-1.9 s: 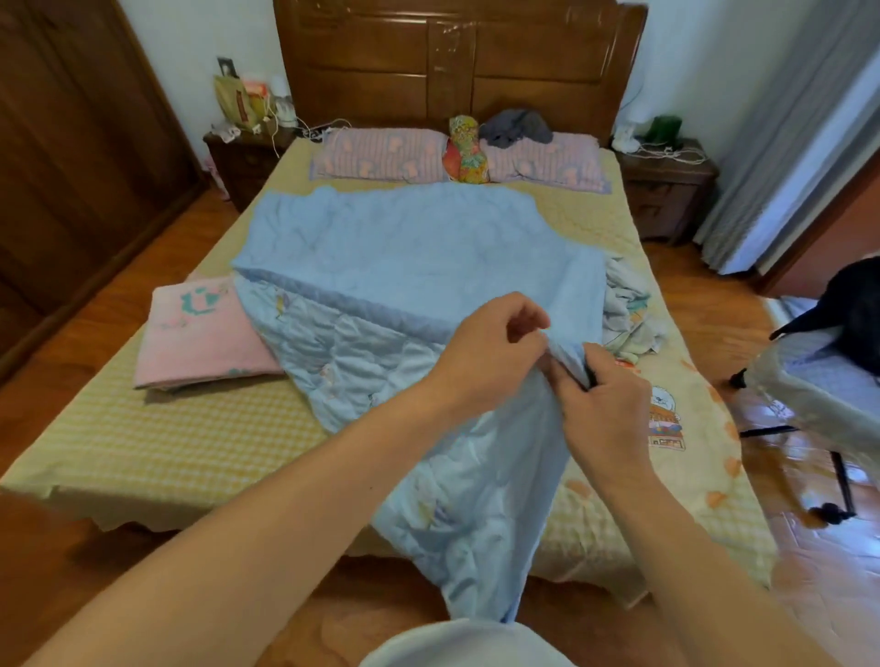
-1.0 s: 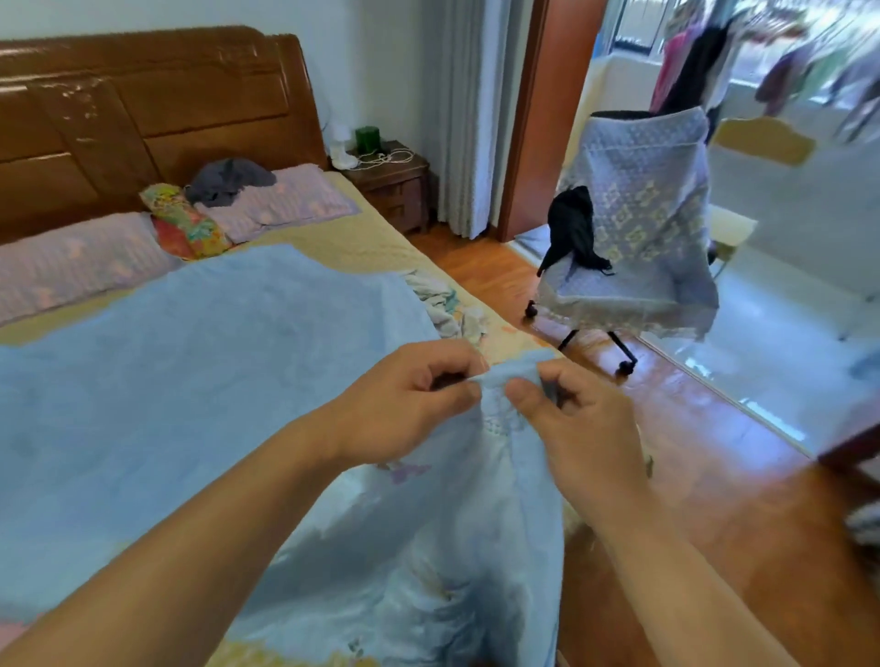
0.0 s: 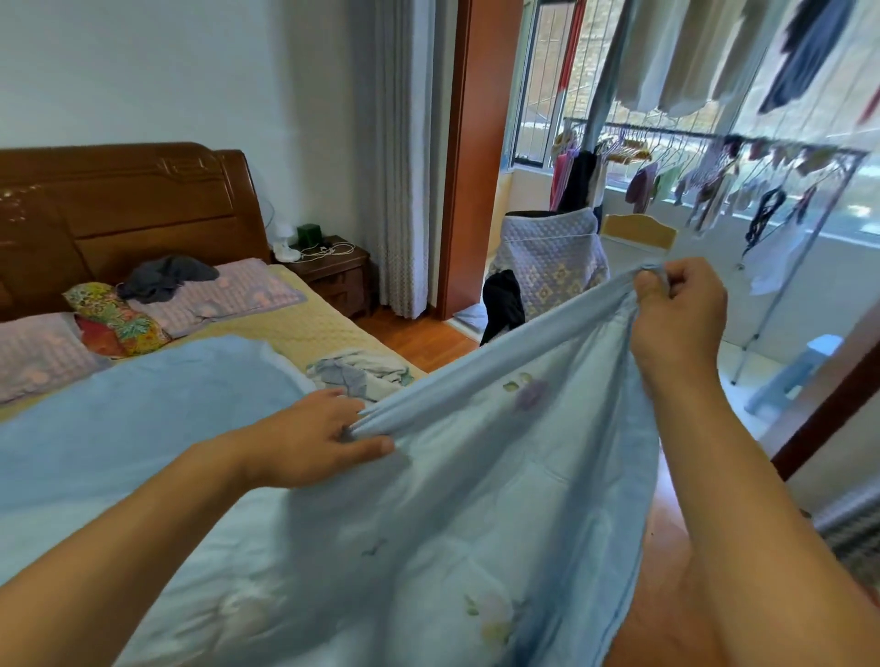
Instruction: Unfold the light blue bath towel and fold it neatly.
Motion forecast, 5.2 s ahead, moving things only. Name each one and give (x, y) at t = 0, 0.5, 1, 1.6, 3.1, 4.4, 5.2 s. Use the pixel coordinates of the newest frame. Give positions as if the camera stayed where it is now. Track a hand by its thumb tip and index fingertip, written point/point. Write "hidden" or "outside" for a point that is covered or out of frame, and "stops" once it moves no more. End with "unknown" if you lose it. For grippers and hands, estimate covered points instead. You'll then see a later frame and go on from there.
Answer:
light blue bath towel: (378, 495) (362, 506) (332, 521) (314, 480) (413, 499) (335, 468) (370, 428)
left hand: (395, 438)/(368, 443) (323, 497)/(300, 512) (295, 517)/(274, 537) (142, 488)/(149, 497) (504, 571)/(492, 590) (332, 478)/(324, 463) (391, 469)/(373, 429)
right hand: (645, 271)/(648, 276) (634, 225)/(633, 225) (581, 226)/(580, 222) (492, 288)/(481, 279) (576, 416)/(578, 426) (542, 343)/(518, 326) (508, 261)/(485, 246)

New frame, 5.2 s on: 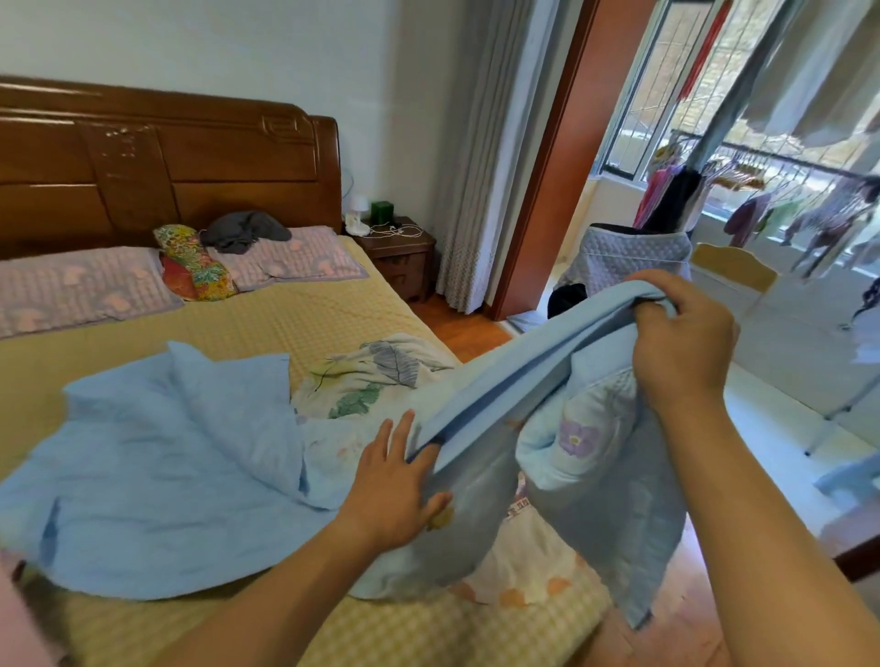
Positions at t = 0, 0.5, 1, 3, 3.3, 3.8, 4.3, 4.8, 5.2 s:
light blue bath towel: (440, 447) (403, 461) (393, 486) (406, 533) (429, 545) (422, 546) (275, 603) (280, 591) (299, 606)
left hand: (449, 490)/(433, 440) (360, 496)/(345, 491) (287, 519)/(272, 530) outside outside outside outside outside outside
right hand: (647, 296)/(624, 274) (700, 267)/(689, 239) (651, 265)/(636, 257) (609, 549)/(595, 529) (665, 568)/(644, 554) (477, 459)/(472, 470) (375, 665)/outside (477, 615)/(453, 614) (529, 651)/(508, 639)

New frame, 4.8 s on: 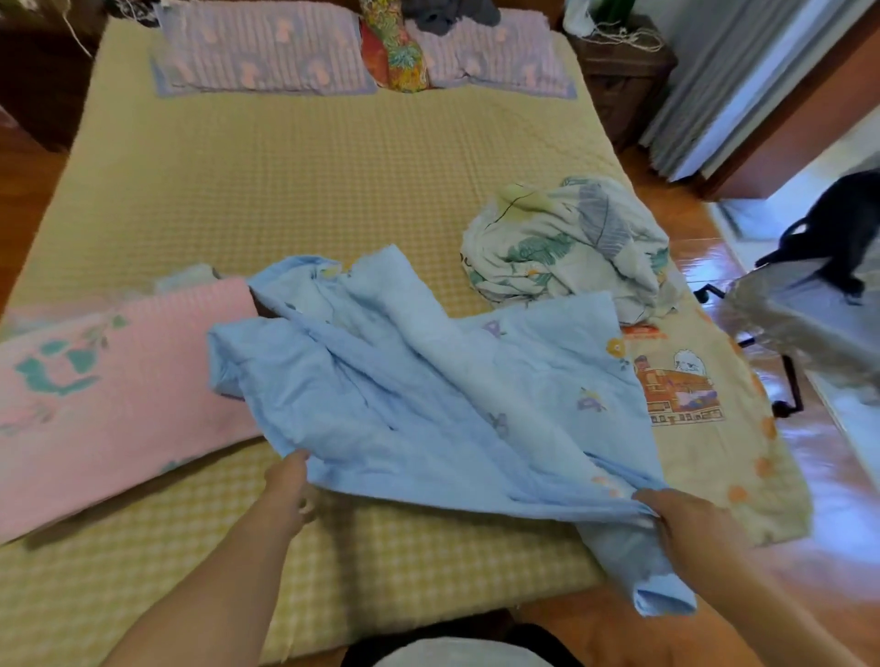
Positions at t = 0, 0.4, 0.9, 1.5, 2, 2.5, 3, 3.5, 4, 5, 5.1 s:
light blue bath towel: (461, 406) (468, 422) (475, 412) (466, 413) (443, 414) (443, 499) (464, 472) (387, 477) (354, 471) (538, 535) (548, 530)
left hand: (317, 454)/(293, 462) (297, 421)/(278, 428) (310, 372)/(304, 371) (338, 371)/(327, 382) (190, 331)/(157, 352) (44, 512)/(14, 539) (223, 589)/(204, 572) (175, 627)/(131, 626) (162, 631)/(155, 613) (399, 609)/(403, 565) (427, 624)/(458, 624)
right hand: (662, 517)/(631, 503) (690, 565)/(672, 545) (643, 509)/(624, 499) (573, 557)/(576, 546) (606, 451)/(608, 442) (708, 542)/(688, 536) (630, 632)/(617, 626) (361, 433)/(364, 414) (356, 366)/(354, 362) (578, 468)/(543, 456) (555, 602)/(485, 549)

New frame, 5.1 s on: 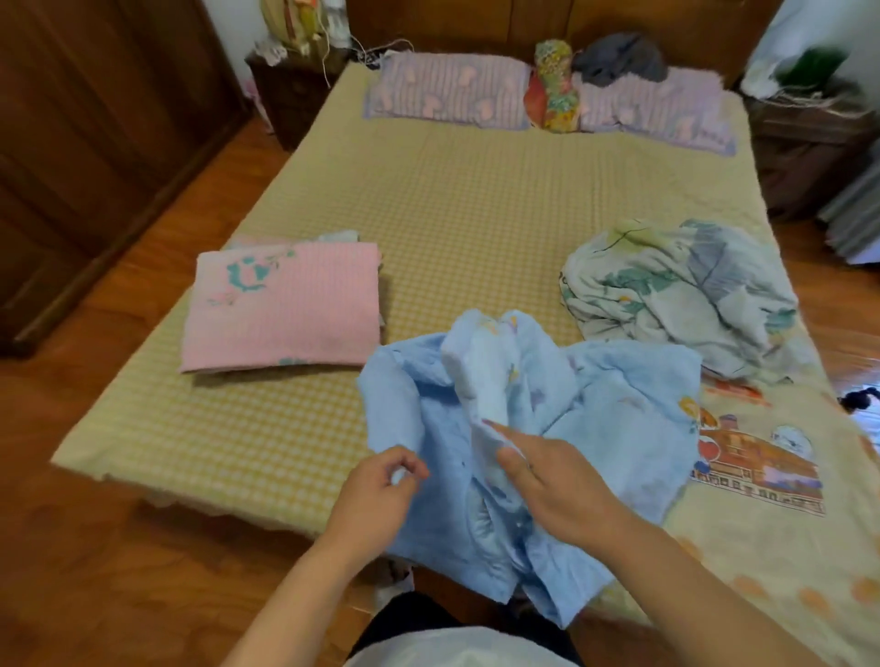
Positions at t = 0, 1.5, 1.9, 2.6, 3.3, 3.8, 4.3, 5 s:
light blue bath towel: (523, 426) (482, 429) (504, 438) (513, 407) (500, 461) (493, 453) (480, 436) (448, 441)
left hand: (413, 472)/(433, 472) (448, 483)/(475, 444) (468, 430)/(482, 411) (419, 220)/(429, 211) (334, 493)/(337, 475) (360, 444)/(359, 455) (252, 323)/(269, 311) (355, 480)/(378, 525)
right hand: (499, 446)/(469, 421) (487, 485)/(463, 455) (590, 502)/(541, 454) (715, 440)/(693, 408) (595, 658)/(575, 629) (608, 635)/(590, 630) (656, 654)/(606, 621) (462, 646)/(452, 607)

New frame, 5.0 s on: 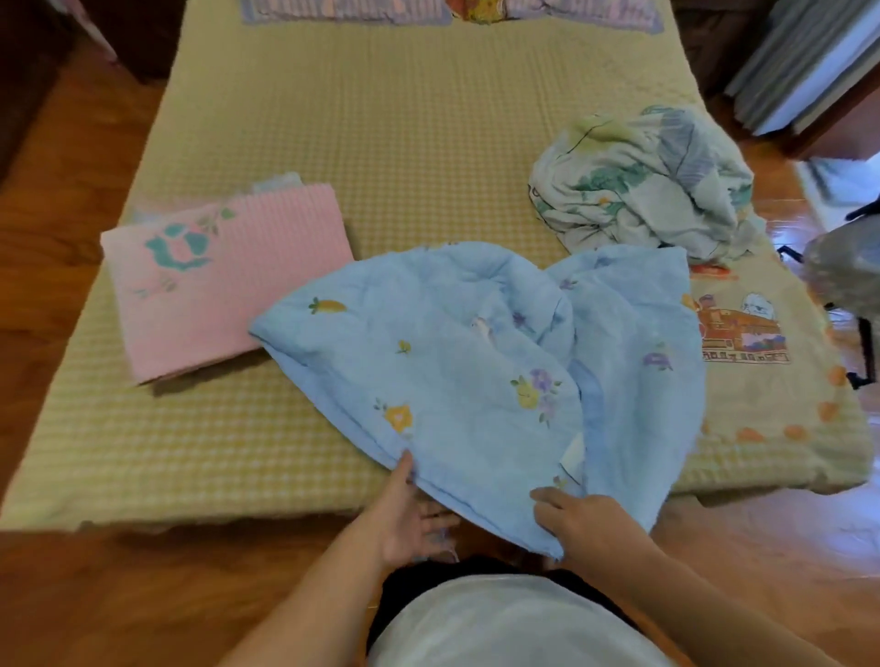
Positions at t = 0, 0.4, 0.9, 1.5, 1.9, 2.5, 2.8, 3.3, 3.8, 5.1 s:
light blue bath towel: (502, 385) (490, 384) (492, 384) (479, 377) (480, 381) (475, 377) (445, 320) (463, 350) (523, 375) (376, 377)
left hand: (417, 451)/(451, 487) (442, 487)/(445, 484) (434, 515)/(439, 508) (317, 383)/(315, 391) (306, 392)/(292, 402) (303, 356)/(297, 348) (241, 285)/(264, 300) (333, 505)/(337, 494) (339, 433)/(330, 431) (288, 415)/(314, 409)
right hand: (578, 570)/(561, 540) (554, 545)/(542, 530) (572, 564)/(553, 544) (550, 593)/(524, 528) (564, 580)/(544, 549) (594, 577)/(567, 547) (492, 469)/(494, 463) (487, 497)/(485, 487) (767, 279)/(783, 293) (307, 400)/(301, 378)

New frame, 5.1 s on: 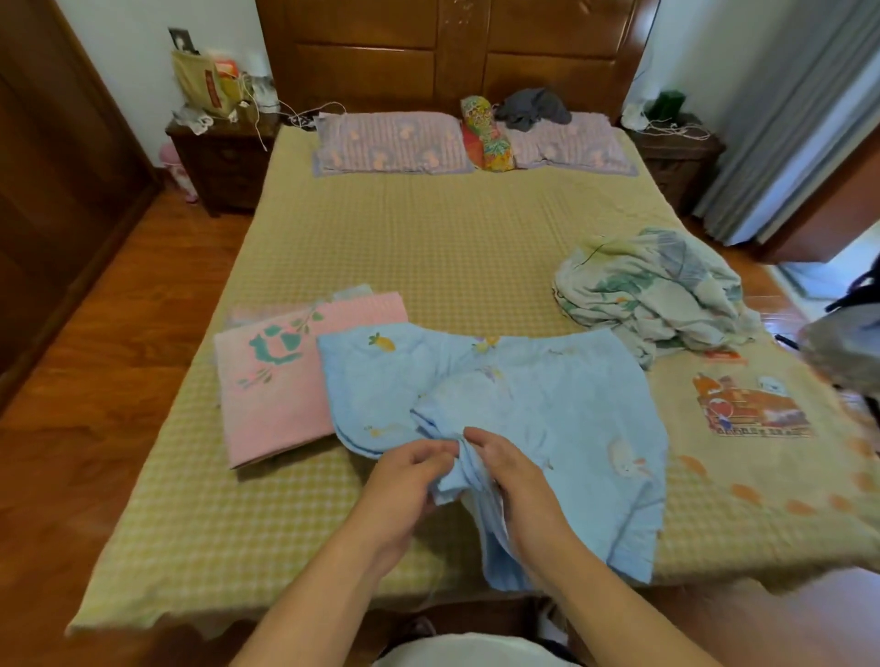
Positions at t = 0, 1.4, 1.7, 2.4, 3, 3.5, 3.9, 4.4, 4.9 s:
light blue bath towel: (523, 426) (483, 460) (527, 411) (483, 458) (489, 444) (493, 444) (492, 448) (491, 445) (512, 433)
left hand: (452, 460)/(471, 455) (429, 527)/(451, 499) (404, 525)/(425, 500) (402, 528)/(421, 495) (424, 557)/(445, 524) (430, 534)/(428, 506) (418, 539)/(425, 482) (422, 506)/(434, 466) (467, 474)/(458, 439)
right hand: (476, 444)/(462, 430) (496, 345)/(498, 367) (636, 370)/(645, 364) (550, 320)/(543, 318) (430, 541)/(418, 515) (442, 542)/(418, 505) (429, 542)/(414, 496) (442, 563)/(432, 489) (550, 490)/(522, 453)

